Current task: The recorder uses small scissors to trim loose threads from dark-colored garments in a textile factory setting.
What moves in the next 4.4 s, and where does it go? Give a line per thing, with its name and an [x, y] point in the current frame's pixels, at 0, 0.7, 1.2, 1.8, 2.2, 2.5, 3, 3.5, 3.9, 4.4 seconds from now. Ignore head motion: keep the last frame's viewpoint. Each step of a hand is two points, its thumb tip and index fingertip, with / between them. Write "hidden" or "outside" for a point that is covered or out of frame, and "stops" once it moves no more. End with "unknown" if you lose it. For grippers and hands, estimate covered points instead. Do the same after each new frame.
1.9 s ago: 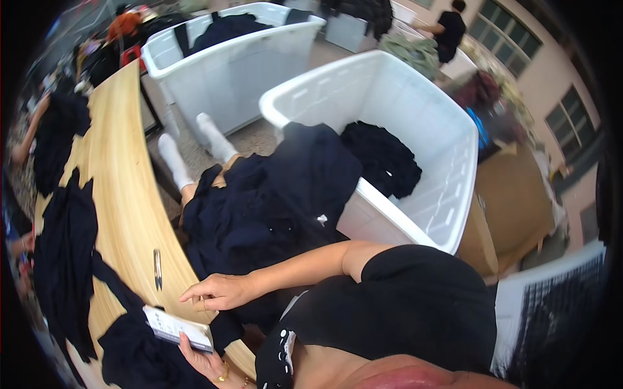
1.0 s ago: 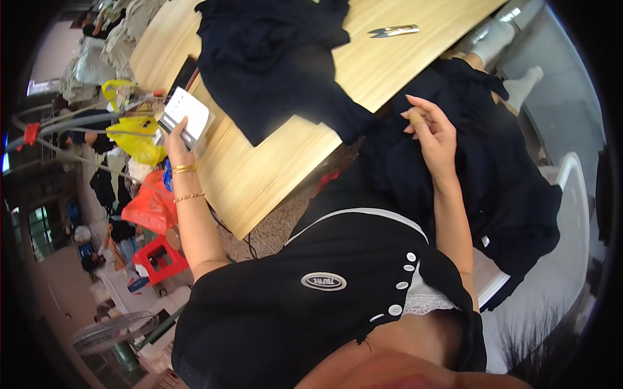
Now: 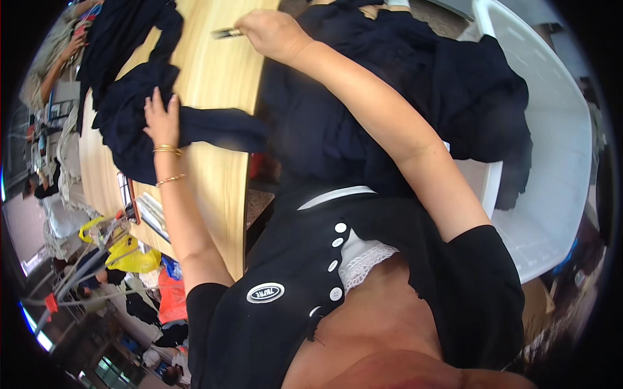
small metal thread snips: [232, 33] [444, 44] [433, 52] [459, 57] [398, 36] [375, 26] [398, 15] [452, 21] [434, 28] [424, 26]
navy long-sleeved garment: [144, 122] [169, 87] stops
navy long-sleeved garment: [350, 97] [350, 97] [386, 75] [376, 79] [365, 83] [369, 84] [368, 77] [391, 67] [374, 61] [377, 64]
left hand: [176, 96]/[155, 88] [392, 52]/[390, 37] [361, 51]/[359, 49] [345, 29]/[348, 30] [338, 29]/[335, 24] [342, 29]/[340, 28] [335, 13]/[329, 9] [392, 18]/[382, 10] [352, 8]/[363, 9] [340, 14]/[359, 6]
right hand: [246, 30]/[240, 30] [431, 51]/[429, 43] [422, 61]/[418, 57] [441, 63]/[434, 52] [400, 45]/[390, 21] [385, 35]/[381, 14] [400, 29]/[400, 15] [444, 23]/[436, 16] [427, 39]/[422, 12] [418, 38]/[413, 9]

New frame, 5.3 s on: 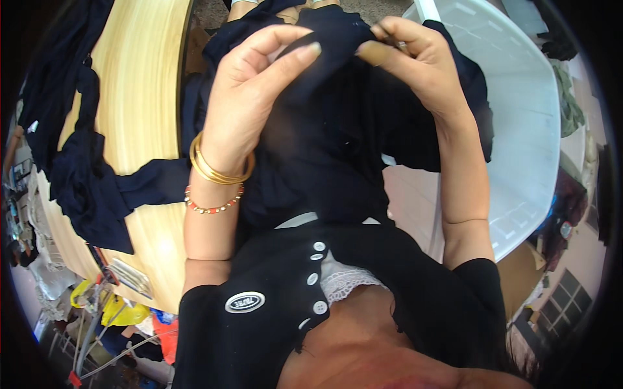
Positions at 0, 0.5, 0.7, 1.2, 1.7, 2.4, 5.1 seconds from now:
small metal thread snips: [391, 40] [386, 39] [362, 47] [361, 42] [393, 42] [365, 39] hidden
navy long-sleeved garment: [326, 83] [329, 84] [322, 92] [323, 92] [333, 90] [317, 95] [97, 179]
left hand: [310, 50]/[318, 37] [297, 50]/[318, 37] [305, 52]/[323, 37] [311, 52]/[327, 35] [317, 60]/[323, 39] [298, 65]/[319, 49] [320, 120]/[295, 131]
right hand: [363, 51]/[367, 48] [375, 56]/[369, 18] [357, 69]/[347, 31] [359, 62]/[349, 28] [366, 48]/[360, 38] [356, 53]/[351, 24] [386, 4]/outside

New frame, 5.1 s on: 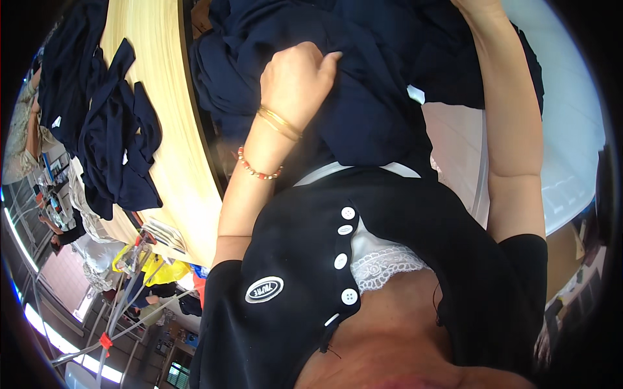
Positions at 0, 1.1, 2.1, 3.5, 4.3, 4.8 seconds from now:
navy long-sleeved garment: [341, 68] [321, 30] [308, 29] [305, 19] [331, 25] [331, 20]

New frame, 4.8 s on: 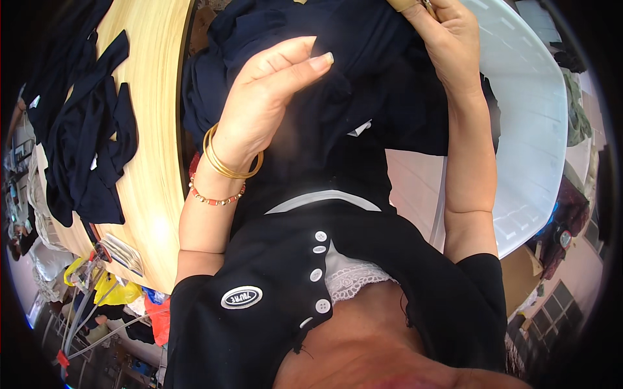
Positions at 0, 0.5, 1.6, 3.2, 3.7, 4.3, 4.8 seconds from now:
small metal thread snips: [426, 7] [392, 14] [359, 47] [349, 46] hidden hidden hidden
navy long-sleeved garment: [336, 68] [333, 78] [318, 96] [312, 102] [326, 68] [64, 141] [68, 142]
navy long-sleeved garment: hidden hidden hidden hidden hidden [344, 92] [329, 64]
left hand: [322, 60]/[333, 49] [313, 53]/[326, 47] [300, 47]/[313, 48] [297, 46]/[312, 48] [326, 76]/[314, 59] unknown
right hand: outside/[399, 2] [369, 23]/[370, 4] [363, 60]/[349, 32] [353, 58]/[340, 32] outside outside outside

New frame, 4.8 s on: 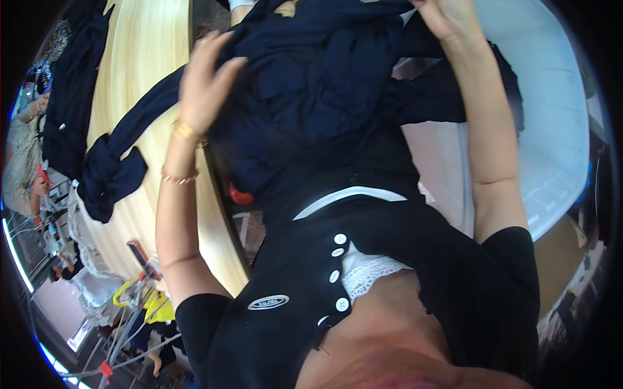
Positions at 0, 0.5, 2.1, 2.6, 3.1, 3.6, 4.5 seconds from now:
small metal thread snips: hidden hidden hidden [327, 24] [336, 18] [334, 9] [371, 9]
navy long-sleeved garment: [326, 68] [330, 91] [366, 17] [331, 90] [342, 75] [307, 82] [314, 72]
left hand: [233, 61]/[220, 36] [240, 101]/[249, 80] [180, 105]/[185, 86] [305, 57]/[304, 46] [276, 49]/[282, 28] [236, 97]/[234, 43] [272, 46]/[279, 38]

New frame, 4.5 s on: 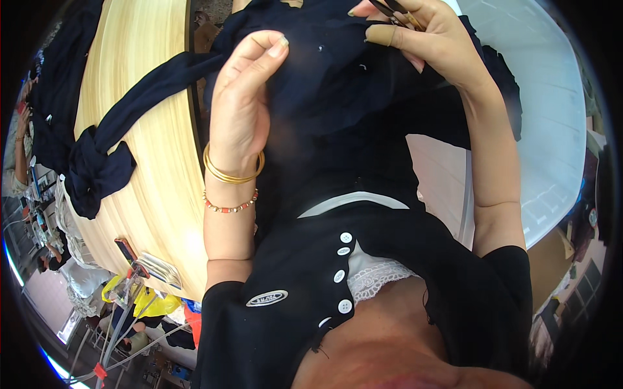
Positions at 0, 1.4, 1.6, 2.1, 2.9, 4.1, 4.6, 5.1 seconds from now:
small metal thread snips: [395, 14] [395, 25] [433, 2] [377, 37] [365, 43] [393, 14] [381, 42] [367, 48]
navy long-sleeved garment: [326, 78] [333, 82] [333, 76] [324, 86] [327, 89] [329, 65] [352, 90] [349, 97]
left hand: [281, 45]/[289, 37] [312, 40]/[318, 28] [292, 56]/[302, 40] [296, 56]/[309, 36] [306, 52]/[320, 38] [298, 47]/[311, 33] [314, 60]/[327, 38] [310, 65]/[323, 39]
right hand: [370, 44]/[359, 21] [371, 42]/[358, 22] [405, 19]/[404, 17] [372, 58]/[349, 24] [369, 59]/[340, 33] [370, 33]/outside [376, 62]/[359, 20] [367, 65]/[341, 27]

